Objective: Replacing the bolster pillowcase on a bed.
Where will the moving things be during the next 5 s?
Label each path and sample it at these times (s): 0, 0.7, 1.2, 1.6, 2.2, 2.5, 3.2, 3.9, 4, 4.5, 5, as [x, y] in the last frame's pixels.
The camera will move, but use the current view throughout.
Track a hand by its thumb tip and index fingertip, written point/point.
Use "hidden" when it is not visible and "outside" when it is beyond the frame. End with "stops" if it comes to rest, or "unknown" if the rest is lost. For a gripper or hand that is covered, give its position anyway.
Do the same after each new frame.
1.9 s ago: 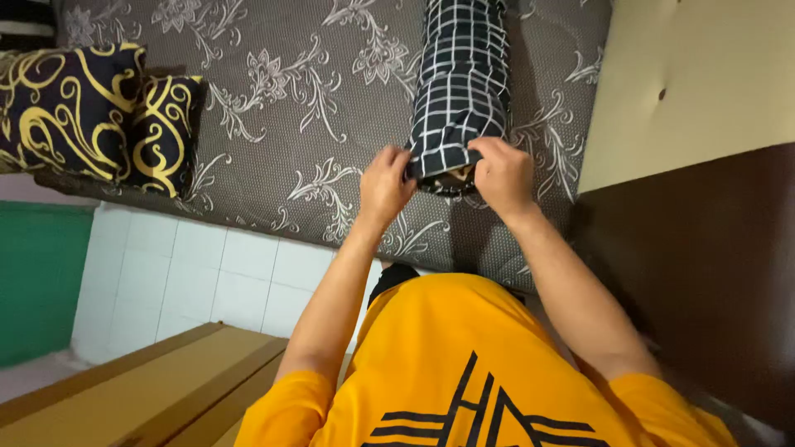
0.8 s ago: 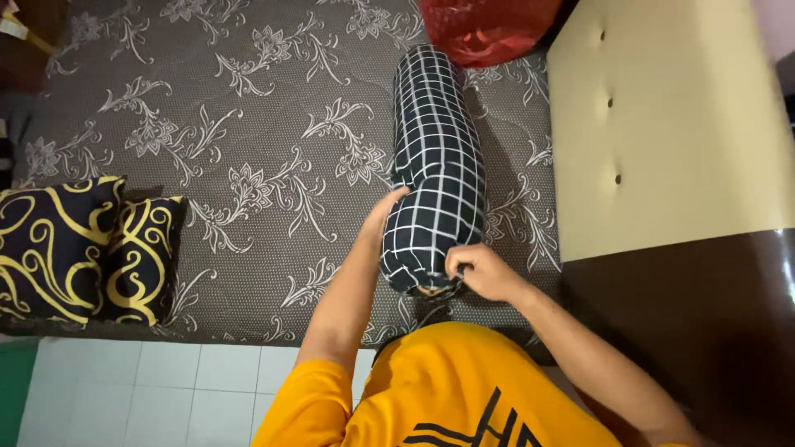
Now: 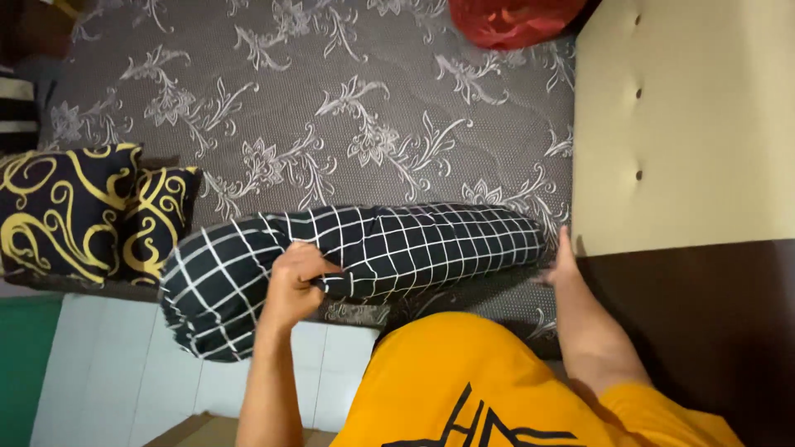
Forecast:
black and white checkered bolster pillowcase: [354, 255] [398, 188] [364, 211] [357, 216] [351, 208] [352, 214] [352, 219] [343, 211] [347, 207] [331, 215] [310, 211]
brown monogram bolster pillow: [493, 230] [547, 170] [490, 239] [482, 241] [454, 248] [459, 262] [479, 222] [464, 211] [462, 215] [454, 249] [432, 264]
left hand: [322, 279]/[337, 273] [291, 207]/[289, 196] [454, 255]/[453, 239] [457, 238]/[448, 233] [413, 216]/[417, 211] [458, 213]/[477, 207] [446, 221]/[451, 200] [427, 256]/[408, 213] [415, 254]/[403, 219] [413, 209]/[410, 179] [373, 201]/[371, 190]
right hand: [565, 224]/[544, 240] [538, 205]/[548, 179] [496, 274]/[509, 263] [473, 257]/[501, 205] [483, 256]/[485, 235] [477, 273]/[465, 260] [494, 212]/[503, 198] [492, 185]/[502, 172] [494, 193]/[504, 180] [482, 241]/[485, 223] [480, 285]/[481, 267]

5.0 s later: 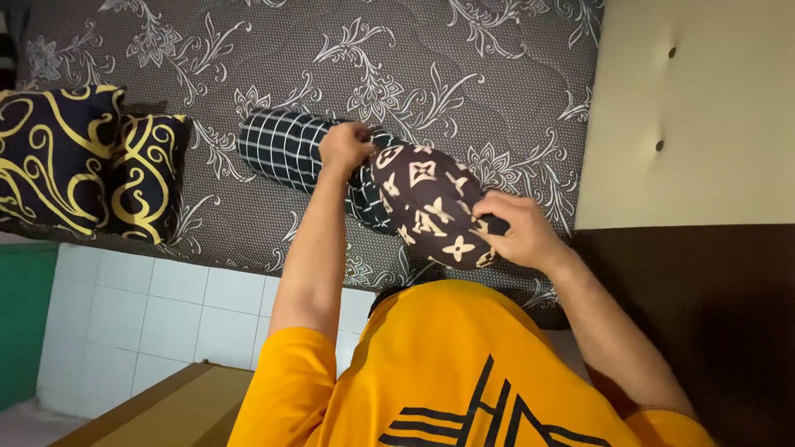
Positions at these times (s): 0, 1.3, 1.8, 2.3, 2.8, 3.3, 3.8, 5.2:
black and white checkered bolster pillowcase: [304, 151] [321, 149] [311, 153] [310, 166] [299, 181] [309, 171] [317, 150] [314, 221]
brown monogram bolster pillow: [429, 205] [425, 210] [445, 215] [444, 244] [443, 203] [443, 228] [475, 235] [481, 151]
left hand: [370, 145]/[368, 132] [347, 194]/[341, 171] [382, 160]/[382, 142] [405, 198]/[414, 178] [317, 157]/[318, 143] [374, 176]/[373, 170] [392, 191]/[380, 173] [394, 156]/[402, 135]
right hand: [475, 228]/[478, 209] [497, 221]/[495, 201] [505, 233]/[511, 210] [436, 230]/[436, 205] [475, 243]/[461, 226] [436, 222]/[437, 182] [422, 211]/[414, 192] [424, 187]/[427, 140]

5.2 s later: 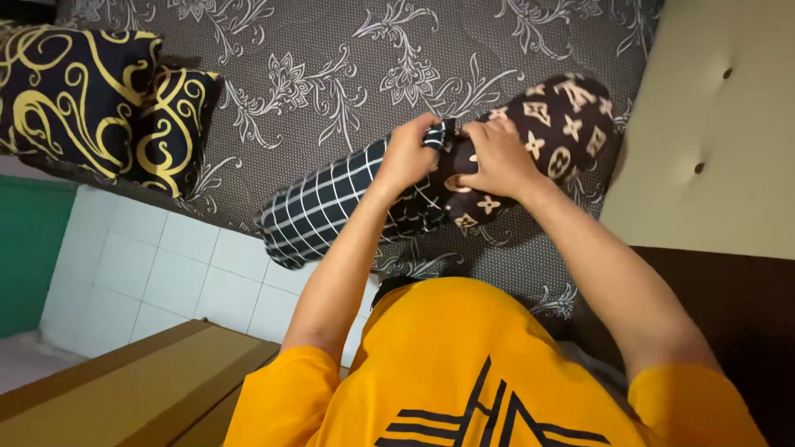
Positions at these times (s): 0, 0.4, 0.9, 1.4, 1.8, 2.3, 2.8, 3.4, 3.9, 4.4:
black and white checkered bolster pillowcase: [342, 202] [386, 130] [445, 107] [398, 112] [382, 145] [382, 145] [358, 176] [342, 144] [384, 77] [397, 73]
brown monogram bolster pillow: [522, 149] [533, 217] [488, 242] [552, 219] [556, 217] [561, 212] [527, 230] [502, 203] [529, 181] [508, 219]
left hand: [430, 145]/[440, 124] [429, 171]/[424, 142] [388, 146]/[390, 136] [459, 149]/[477, 126] [440, 146]/[451, 133] [367, 132]/[369, 121] [399, 175]/[394, 155] [386, 148]/[382, 142] [451, 148]/[449, 116] [445, 172]/[414, 144]
right hand: [457, 180]/[466, 132] [454, 163]/[470, 153] [467, 195]/[461, 193] [473, 177]/[481, 166] [467, 193]/[469, 173] [470, 231]/[461, 217] [506, 177]/[510, 171] [450, 197]/[472, 150] [485, 160]/[486, 134] [484, 155]/[489, 140]

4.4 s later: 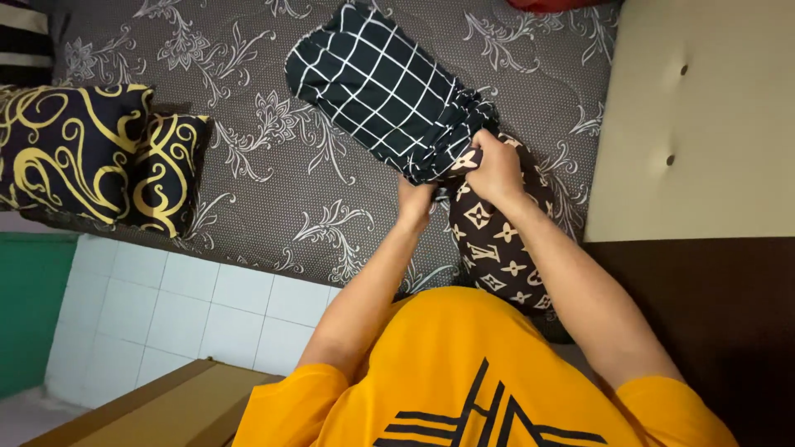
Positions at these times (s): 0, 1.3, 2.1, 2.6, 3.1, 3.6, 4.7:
black and white checkered bolster pillowcase: [385, 93] [414, 54] [376, 91] [370, 131] [350, 152] [376, 69] [391, 74]
brown monogram bolster pillow: [499, 223] [471, 234] [469, 199] [498, 235] [478, 176] [482, 203] [514, 236]
left hand: [436, 184]/[405, 159] [451, 132]/[453, 113] [375, 87]/[377, 78] [462, 132]/[462, 127] [366, 100]/[366, 95] [412, 119]/[413, 105] [442, 74]/[439, 76]
right hand: [472, 164]/[476, 149] [450, 189]/[458, 172] [457, 197]/[461, 180] [446, 229]/[437, 212] [478, 209]/[472, 194] [468, 190]/[485, 149] [470, 210]/[471, 205]

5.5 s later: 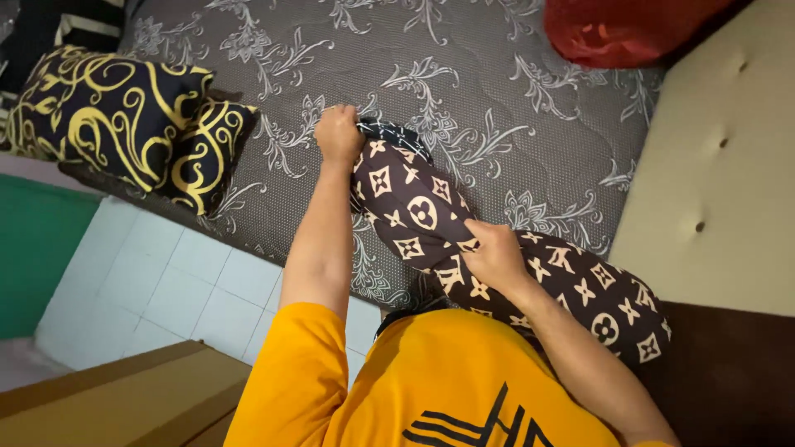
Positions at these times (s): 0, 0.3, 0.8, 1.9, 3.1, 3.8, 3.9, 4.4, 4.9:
black and white checkered bolster pillowcase: [385, 134] [373, 128] [323, 126] [309, 126] [322, 146] [313, 192] [305, 200] [325, 190] [335, 223]
brown monogram bolster pillow: [491, 261] [489, 258] [474, 255] [448, 253] [478, 248] [485, 204] stops
left hand: [351, 118]/[352, 117] [363, 142]/[361, 120] [283, 135]/[282, 123] [304, 137]/[310, 123] [322, 151]/[326, 135] [287, 178]/[314, 167] [288, 181]/[301, 172] [209, 179]/[219, 156] [146, 204]/[163, 204]
right hand: [467, 245]/[462, 225] [437, 228]/[444, 212] [373, 244]/[381, 232] [393, 244]/[407, 216] [431, 222]/[451, 246] [412, 210]/[421, 179] [392, 216]/[405, 172] [453, 199]/[459, 191] [539, 193]/[507, 187]

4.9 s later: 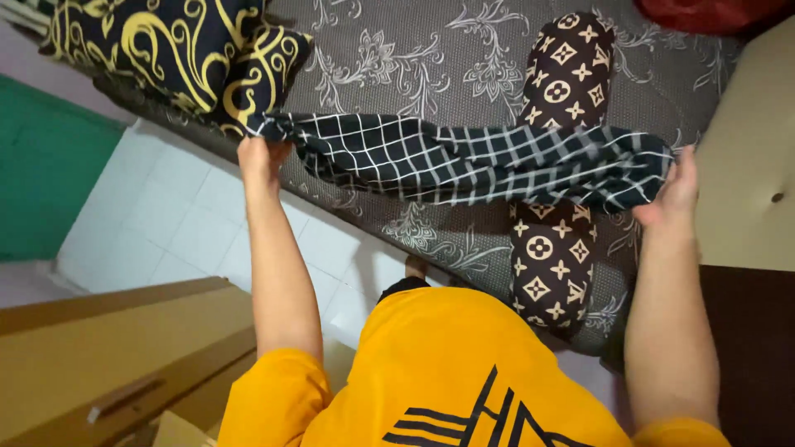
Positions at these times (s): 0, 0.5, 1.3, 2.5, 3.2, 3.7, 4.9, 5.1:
black and white checkered bolster pillowcase: [460, 161] [471, 199] [482, 213] [247, 184] [234, 124] [181, 82] outside outside
left hand: [258, 121]/[272, 124] [262, 188]/[264, 180] [407, 241]/[415, 243] [258, 136]/[296, 149] [197, 87]/[223, 96] [153, 78]/[166, 62] outside outside
right hand: [693, 148]/[649, 141] [664, 180]/[665, 179] [576, 111]/[602, 89] [193, 227]/[192, 220] [262, 102]/[259, 103] [204, 84]/[209, 74] outside outside

